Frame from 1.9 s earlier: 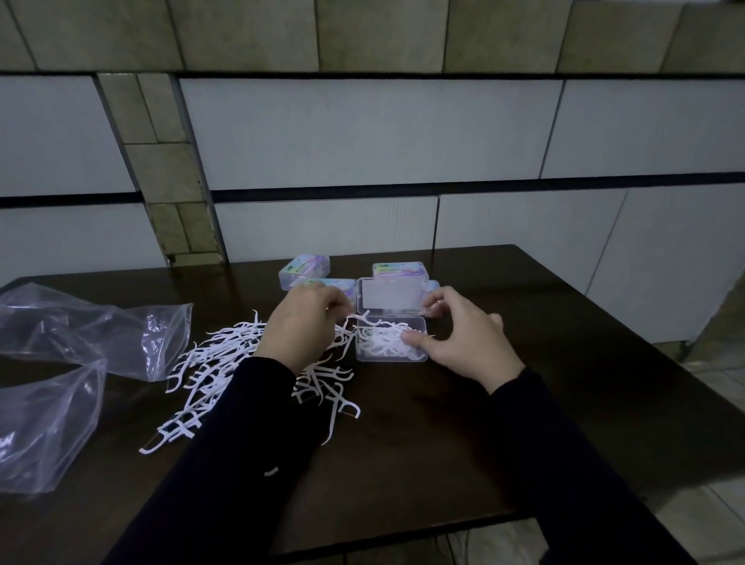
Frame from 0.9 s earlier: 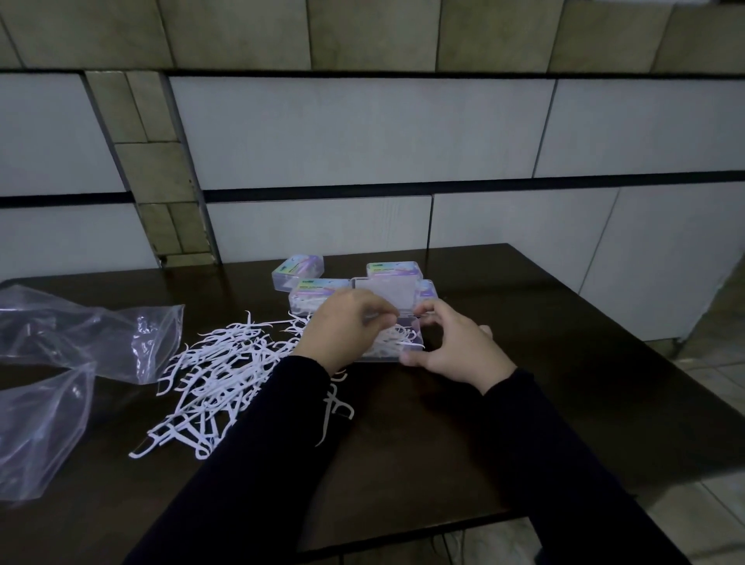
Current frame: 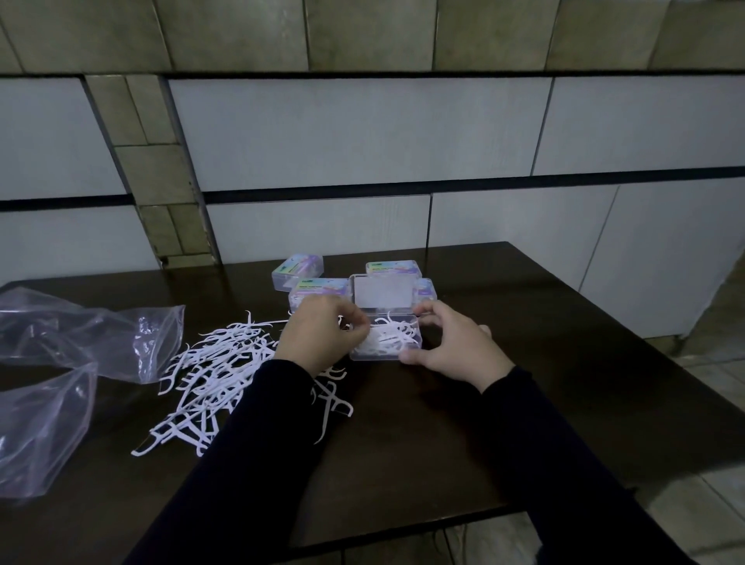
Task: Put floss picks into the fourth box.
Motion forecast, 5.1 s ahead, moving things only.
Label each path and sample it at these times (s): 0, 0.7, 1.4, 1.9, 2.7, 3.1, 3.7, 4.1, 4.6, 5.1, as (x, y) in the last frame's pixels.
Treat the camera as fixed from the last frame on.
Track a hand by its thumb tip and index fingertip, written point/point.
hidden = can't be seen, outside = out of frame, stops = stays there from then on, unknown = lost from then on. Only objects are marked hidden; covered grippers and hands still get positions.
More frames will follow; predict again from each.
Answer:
white floss picks: hidden hidden hidden hidden hidden (253, 349) (278, 300) (341, 274) (384, 287) (398, 314)
white floss picks: hidden hidden hidden hidden hidden (303, 342) (330, 307) (384, 293) (386, 319) (403, 330)
left hand: (367, 322)/(370, 322) (391, 323)/(392, 319) (329, 324)/(330, 326) (261, 382)/(242, 368) (242, 352)/(236, 366) (250, 335)/(248, 346) (276, 303)/(278, 307) (339, 281)/(338, 282) (382, 290)/(381, 292) (396, 314)/(396, 295)
right hand: (397, 346)/(413, 305) (396, 348)/(411, 308) (338, 357)/(348, 331) (277, 383)/(285, 337) (288, 361)/(294, 357) (295, 336)/(299, 334) (329, 301)/(327, 298) (390, 285)/(387, 287) (383, 313)/(384, 313) (407, 311)/(414, 305)

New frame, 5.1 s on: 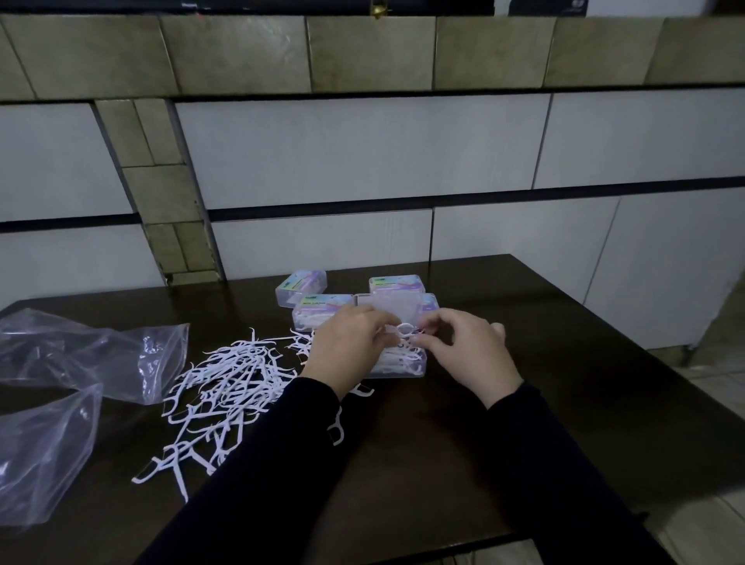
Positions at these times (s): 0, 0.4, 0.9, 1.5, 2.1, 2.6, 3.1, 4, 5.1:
white floss picks: (402, 331) (400, 345) (424, 346) (423, 346) hidden hidden hidden hidden hidden
left hand: (400, 331)/(399, 311) (393, 340)/(388, 336) (416, 345)/(420, 330) (419, 335)/(423, 333) (385, 330)/(387, 328) (376, 323)/(379, 321) (354, 326)/(357, 329) (387, 332)/(394, 321) (395, 341)/(394, 334)
right hand: (411, 328)/(418, 321) (399, 361)/(415, 322) stops

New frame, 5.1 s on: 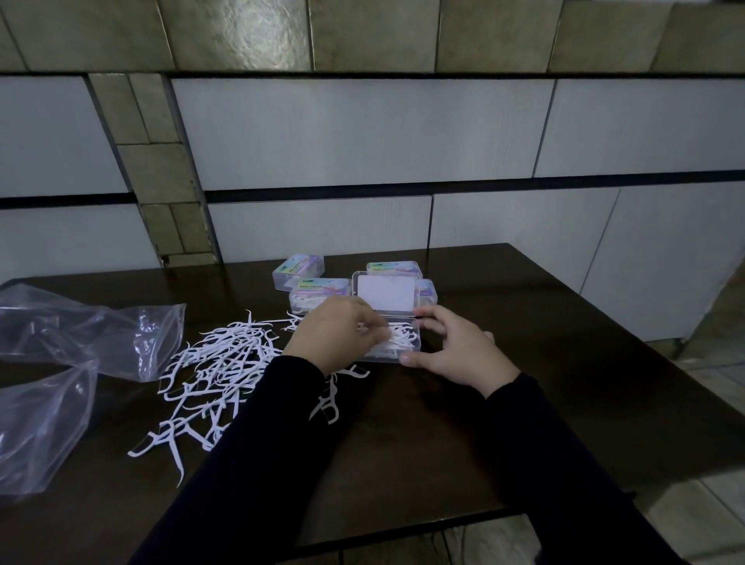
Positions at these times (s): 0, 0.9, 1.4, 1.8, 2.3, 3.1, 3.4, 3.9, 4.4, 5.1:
small bunch of white floss picks: hidden hidden hidden hidden hidden (273, 359) (278, 344) (318, 298) (366, 261) (377, 297)
white floss picks: hidden hidden hidden hidden hidden (322, 362) (324, 352) (356, 311) (385, 298) (384, 321)
left hand: (390, 324)/(390, 318) (376, 336)/(378, 331) (342, 312)/(342, 314) (285, 351)/(282, 329) (270, 370)/(278, 346) (261, 352)/(264, 354) (269, 337)/(271, 340) (304, 303)/(301, 299) (352, 266)/(353, 264) (367, 298)/(369, 290)
right hand: (396, 349)/(413, 304) (396, 350)/(413, 305) (378, 342)/(387, 298) (318, 364)/(356, 368) (300, 371)/(331, 366) (329, 354)/(330, 348) (326, 339)/(333, 337) (365, 301)/(364, 298) (386, 295)/(384, 290) (384, 314)/(385, 308)

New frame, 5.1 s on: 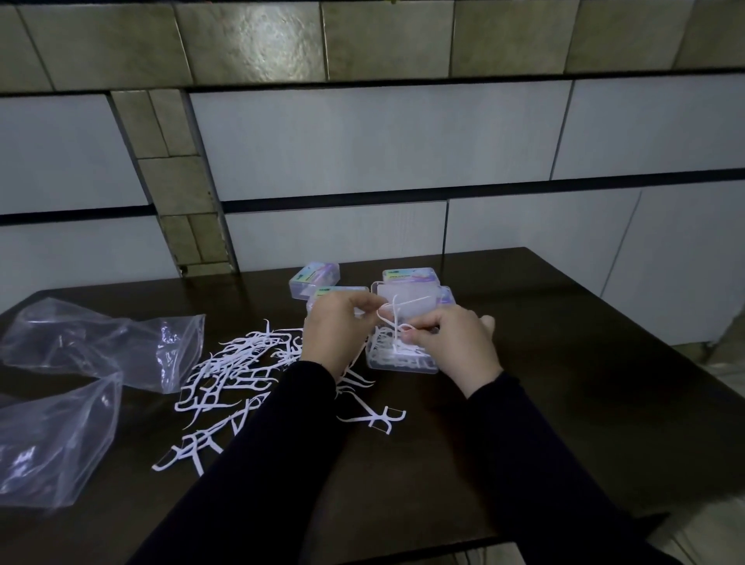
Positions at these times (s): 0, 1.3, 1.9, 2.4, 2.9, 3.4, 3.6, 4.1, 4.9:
small bunch of white floss picks: (396, 306) (389, 331) (395, 335) hidden hidden hidden hidden hidden hidden
white floss picks: (403, 330) (418, 342) hidden hidden hidden hidden hidden hidden hidden
left hand: (386, 307)/(388, 299) (379, 328)/(383, 326) (383, 318)/(377, 325) (416, 316)/(414, 314) (410, 320)/(410, 318) (320, 337)/(319, 336) (262, 344)/(259, 339) (244, 346)/(232, 356) (267, 355)/(268, 351)
right hand: (404, 323)/(404, 317) (427, 321)/(430, 322) (407, 349)/(436, 313) (405, 350)/(434, 303) (405, 354)/(433, 307) (348, 366)/(354, 335) (337, 354)/(330, 332) (328, 339)/(327, 336) (316, 354)/(323, 343)

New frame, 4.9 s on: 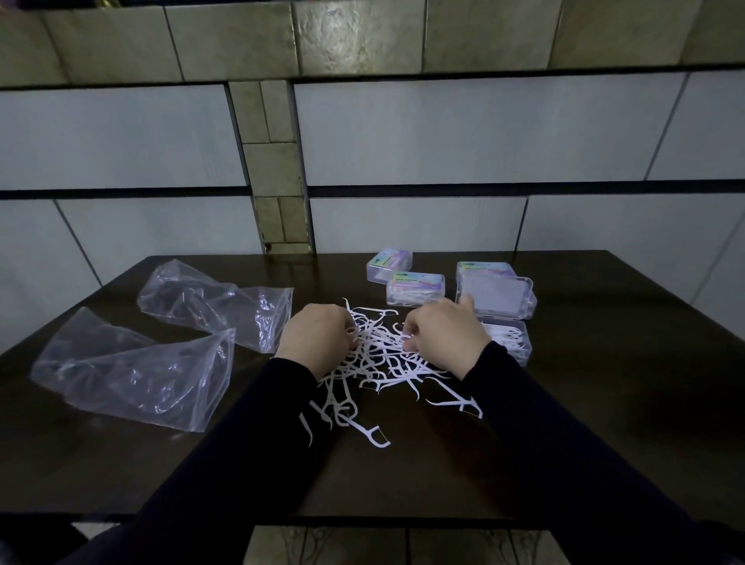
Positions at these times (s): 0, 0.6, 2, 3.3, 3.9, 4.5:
small bunch of white floss picks: (355, 332) (372, 300) (477, 308) (481, 320) (494, 325) (499, 329)
white floss picks: (404, 335) (399, 310) (501, 306) (497, 333) hidden hidden
left hand: (353, 329)/(352, 326) (370, 300)/(365, 287) (493, 307)/(487, 299) (470, 326)/(467, 319) (496, 319)/(494, 298) (488, 307)/(493, 305)
right hand: (398, 333)/(403, 324) (398, 305)/(402, 304) (486, 321)/(492, 310) (485, 342)/(505, 296) (485, 339)/(509, 287) (485, 339)/(511, 286)

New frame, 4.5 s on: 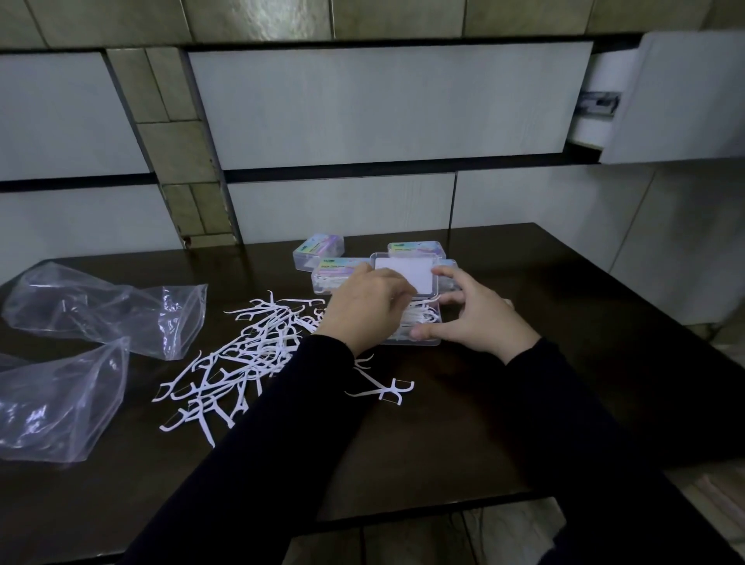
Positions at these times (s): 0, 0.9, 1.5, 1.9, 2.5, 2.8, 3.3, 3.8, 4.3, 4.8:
white floss picks: hidden hidden hidden hidden hidden hidden hidden (334, 328) (343, 315) (382, 274)
pair of white floss picks: (385, 390) (385, 390) (385, 390) (385, 390) (385, 390) (385, 390) (365, 365) (369, 365) (369, 365) (391, 306)
left hand: (409, 288)/(416, 285) (386, 306)/(393, 298) (378, 304)/(384, 299) (421, 305)/(429, 299) (363, 292)/(371, 290) (340, 361)/(345, 337) (338, 344)/(336, 341) (330, 326)/(327, 327) (334, 312)/(333, 311) (365, 276)/(364, 279)
right hand: (406, 321)/(433, 265) (405, 322)/(433, 264) (404, 322)/(432, 265) (407, 322)/(430, 265) (395, 318)/(416, 272) (363, 382)/(370, 356) (376, 363)/(381, 358) (397, 344)/(391, 361) (390, 345)/(388, 356) (393, 297)/(395, 300)

